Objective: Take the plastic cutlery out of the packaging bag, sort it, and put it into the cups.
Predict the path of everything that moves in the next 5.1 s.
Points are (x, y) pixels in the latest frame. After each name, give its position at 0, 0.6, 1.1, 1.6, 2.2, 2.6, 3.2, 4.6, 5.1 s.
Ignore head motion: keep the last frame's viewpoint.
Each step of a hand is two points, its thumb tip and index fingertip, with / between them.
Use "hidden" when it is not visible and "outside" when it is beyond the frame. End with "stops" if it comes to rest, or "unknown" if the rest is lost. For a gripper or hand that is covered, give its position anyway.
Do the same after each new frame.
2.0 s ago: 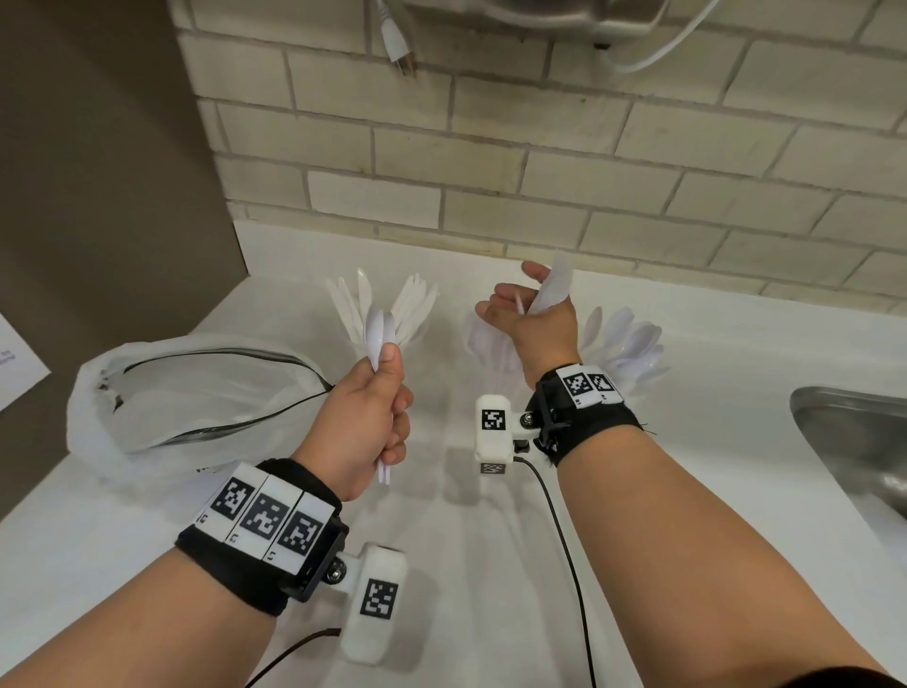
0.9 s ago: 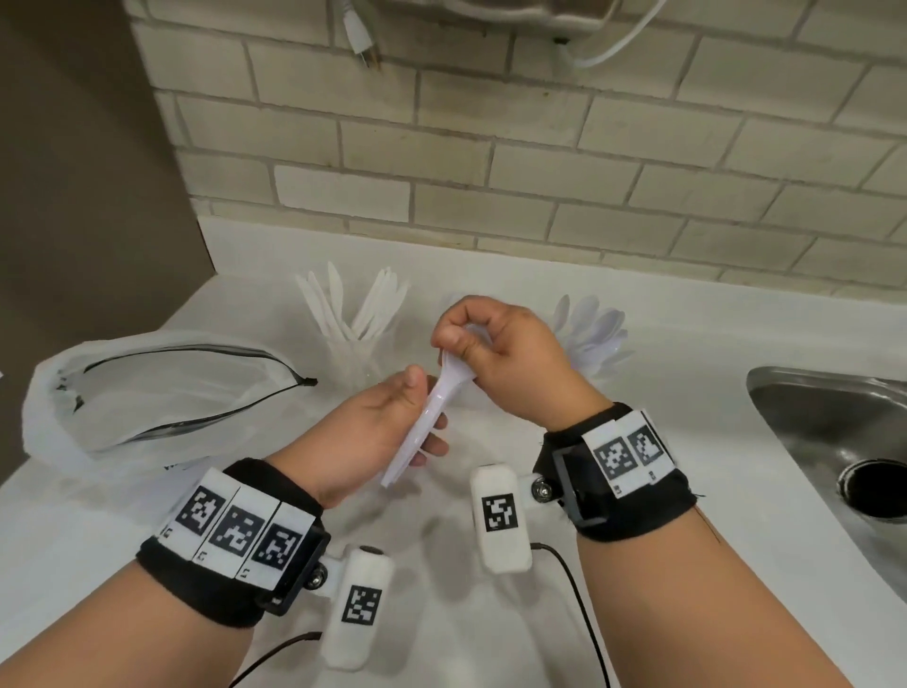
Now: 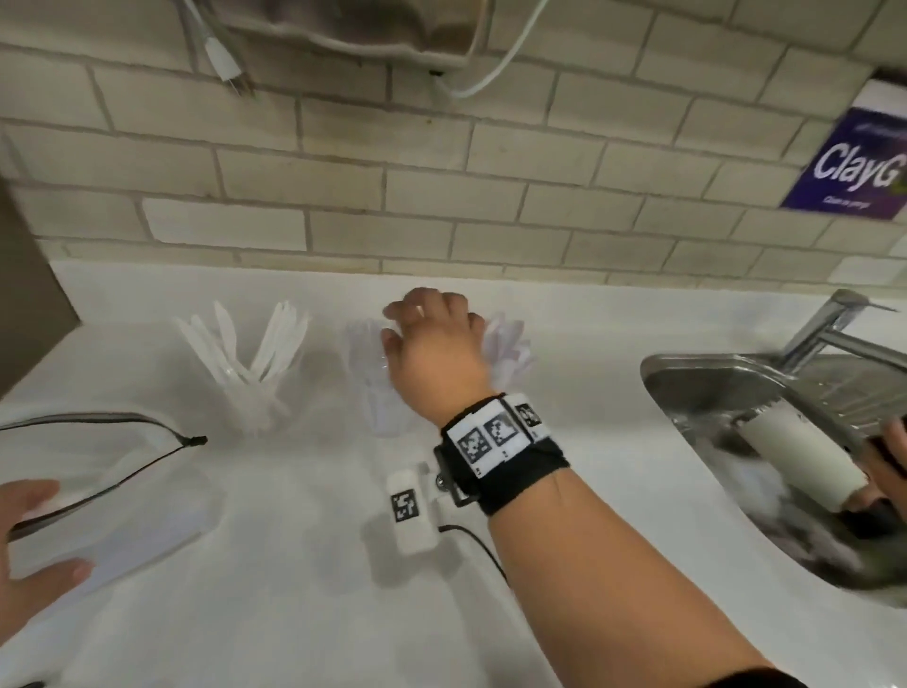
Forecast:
translucent zip bag: (92, 496) (16, 558) (19, 572) (6, 579) (19, 584) (41, 581) (2, 598) outside outside
bundle of plastic cutlery with spoons: hidden (88, 570) (56, 587) (45, 590) (70, 580) (87, 586) (51, 593) (232, 288) (182, 368)
bunch of white plastic knives: hidden hidden hidden hidden hidden hidden hidden (269, 223) (190, 325)
right hand: (392, 334)/(392, 313) (126, 543)/(128, 512) (91, 583)/(118, 569) (86, 601)/(98, 567) (102, 558)/(128, 546) (92, 577)/(142, 558) (68, 614)/(133, 572) (157, 285)/(177, 261) (129, 429)/(122, 407)

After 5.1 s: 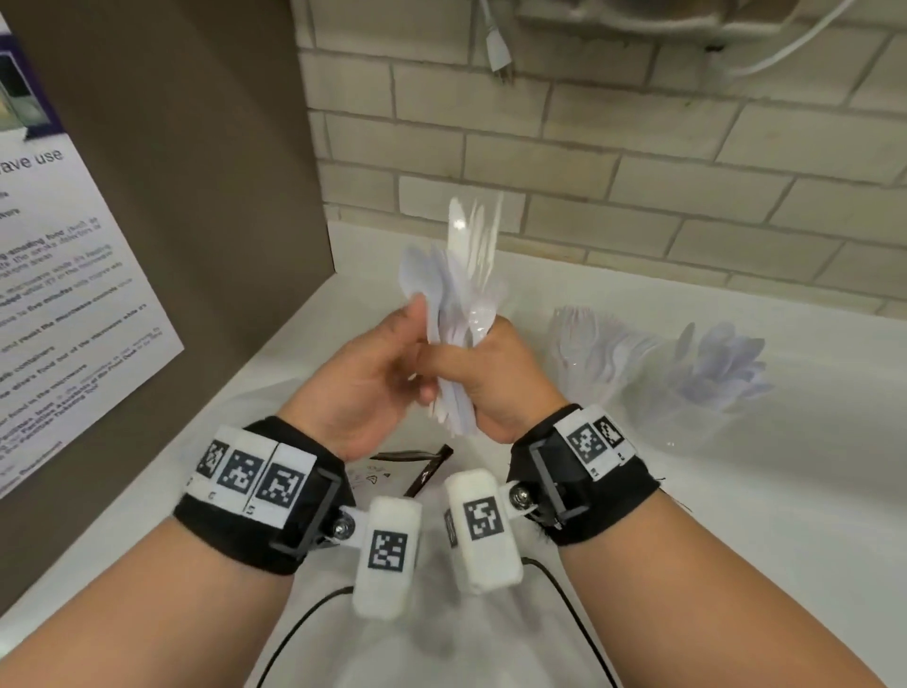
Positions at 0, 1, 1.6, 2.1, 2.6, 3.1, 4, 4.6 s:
bundle of plastic cutlery with spoons: (453, 319) (408, 420) (412, 409) (413, 406) (419, 403) (417, 409) (421, 428) (418, 437)
bunch of white plastic knives: (465, 284) (408, 404) (414, 390) (419, 389) (428, 375) (429, 357) (447, 333) (485, 268)
white plastic fork: hidden hidden hidden hidden hidden hidden (416, 322) (427, 338)
left hand: (430, 293)/(473, 312) (453, 416)/(456, 385) (449, 400)/(472, 378) (451, 409)/(460, 396) (451, 397)/(452, 386) (449, 394)/(455, 382) (460, 409)/(455, 386) (452, 410)/(457, 409)
right hand: (404, 361)/(403, 342) (418, 300)/(399, 340) (439, 315)/(417, 342) (424, 335)/(410, 339) (415, 333)/(442, 330) (409, 336)/(414, 323) (437, 312)/(426, 314) (474, 227)/(475, 223)

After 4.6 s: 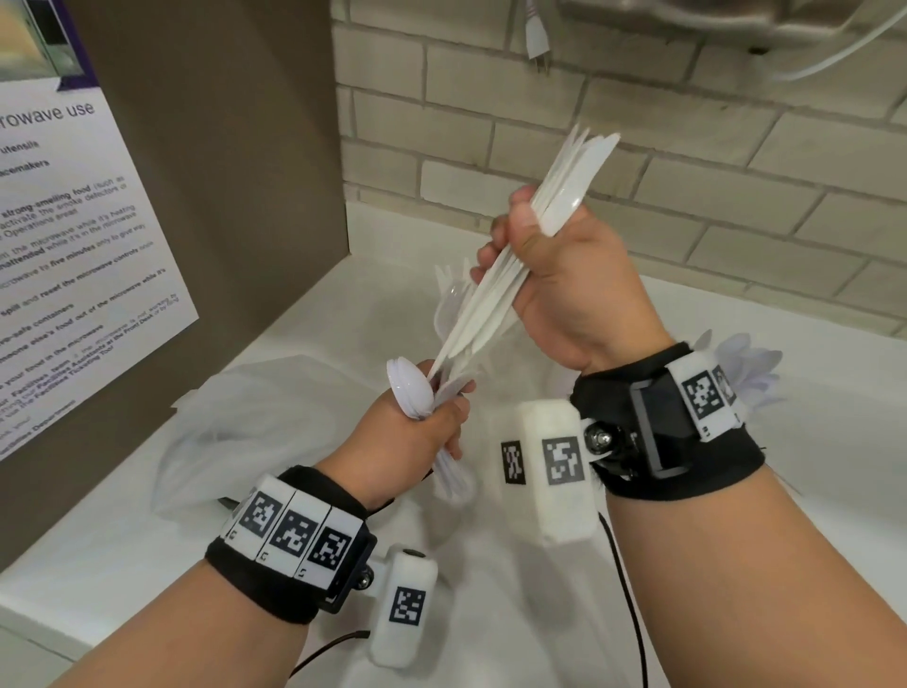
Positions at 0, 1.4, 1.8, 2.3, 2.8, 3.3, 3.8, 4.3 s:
bundle of plastic cutlery with spoons: (432, 423) (421, 409) (423, 405) (414, 404) (436, 421) (468, 432) (553, 415) (705, 376)
bunch of white plastic knives: (522, 255) (480, 310) stops
white plastic fork: (448, 323) (435, 361) (442, 360) (480, 343) (636, 310) hidden hidden hidden
left hand: (469, 398)/(473, 397) (458, 358)/(473, 378) (462, 358)/(480, 376) (452, 361)/(471, 379) (488, 405)/(460, 394) (519, 400)/(509, 424) (559, 478)/(531, 446) (332, 431)/(385, 383)
right hand: (509, 214)/(511, 210) (450, 321)/(462, 300) (454, 330)/(469, 338) (520, 279)/(533, 259) (688, 262)/(665, 235) (553, 327)/(551, 308) (577, 359)/(574, 364) (719, 331)/(718, 329)

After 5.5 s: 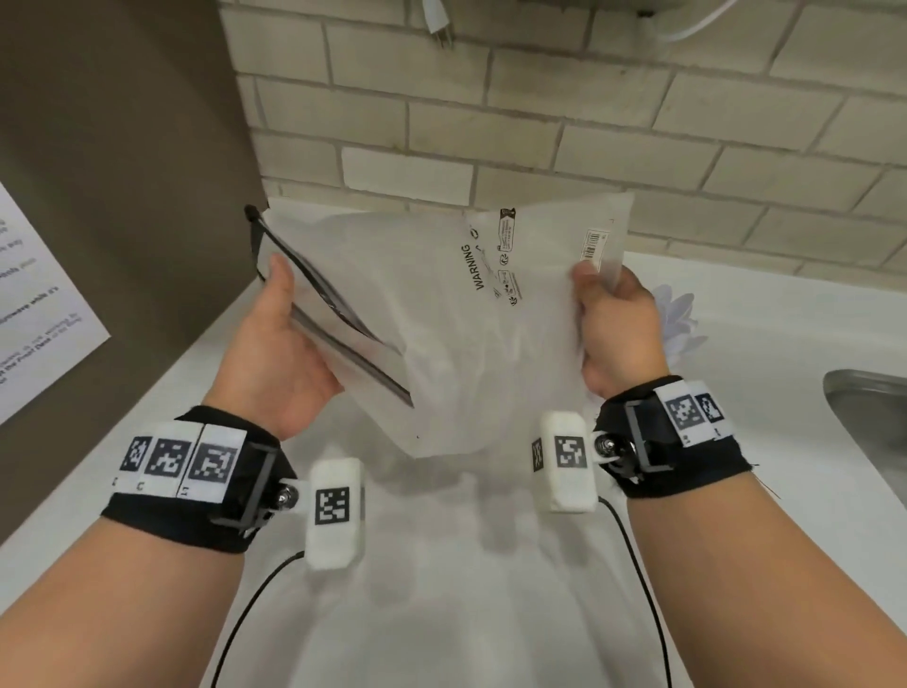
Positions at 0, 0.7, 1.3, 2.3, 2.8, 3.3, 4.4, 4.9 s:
translucent zip bag: (446, 319) (451, 311) (441, 343) (422, 348) (427, 366) (427, 369) (430, 400) (435, 391)
single white plastic spoon: hidden hidden hidden hidden hidden (446, 369) (419, 370) (478, 308)
left hand: (287, 254)/(348, 263) (348, 303)/(338, 286) (390, 290)/(445, 299) (398, 363)/(420, 341) (419, 370)/(442, 336) (426, 352)/(427, 331) (356, 302)/(380, 324) (402, 342)/(392, 327)
right hand: (577, 261)/(566, 263) (557, 302)/(569, 283) (509, 324)/(503, 329) (474, 341)/(493, 345) (438, 374)/(424, 336) (452, 361)/(454, 333) (503, 387)/(469, 367) (501, 328)/(508, 332)

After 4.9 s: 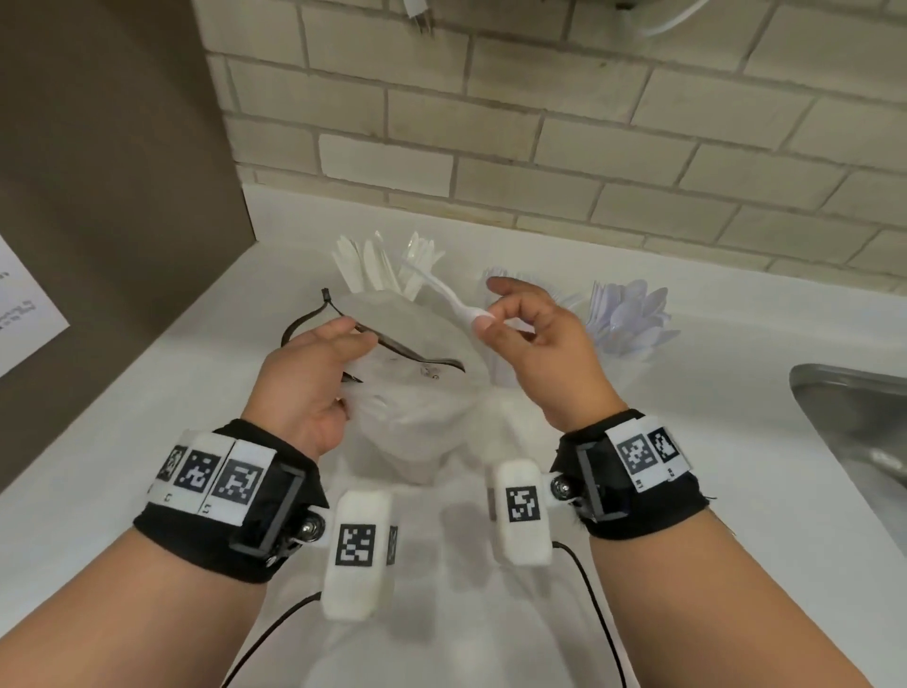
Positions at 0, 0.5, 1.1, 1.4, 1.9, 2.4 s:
translucent zip bag: (411, 383) (424, 390) (440, 364) (439, 356) (430, 373) (418, 398)
single white plastic spoon: (453, 299) (655, 289) hidden hidden hidden hidden
left hand: (376, 333)/(367, 318) (390, 346)/(387, 323) (387, 339)/(389, 313) (379, 326)/(401, 318) (390, 336)/(390, 331) (368, 335)/(349, 311)
right hand: (476, 319)/(483, 324) (680, 265)/(660, 262) (554, 272)/(536, 272) (457, 336)/(443, 330) (485, 340)/(463, 312) (435, 385)/(446, 343)

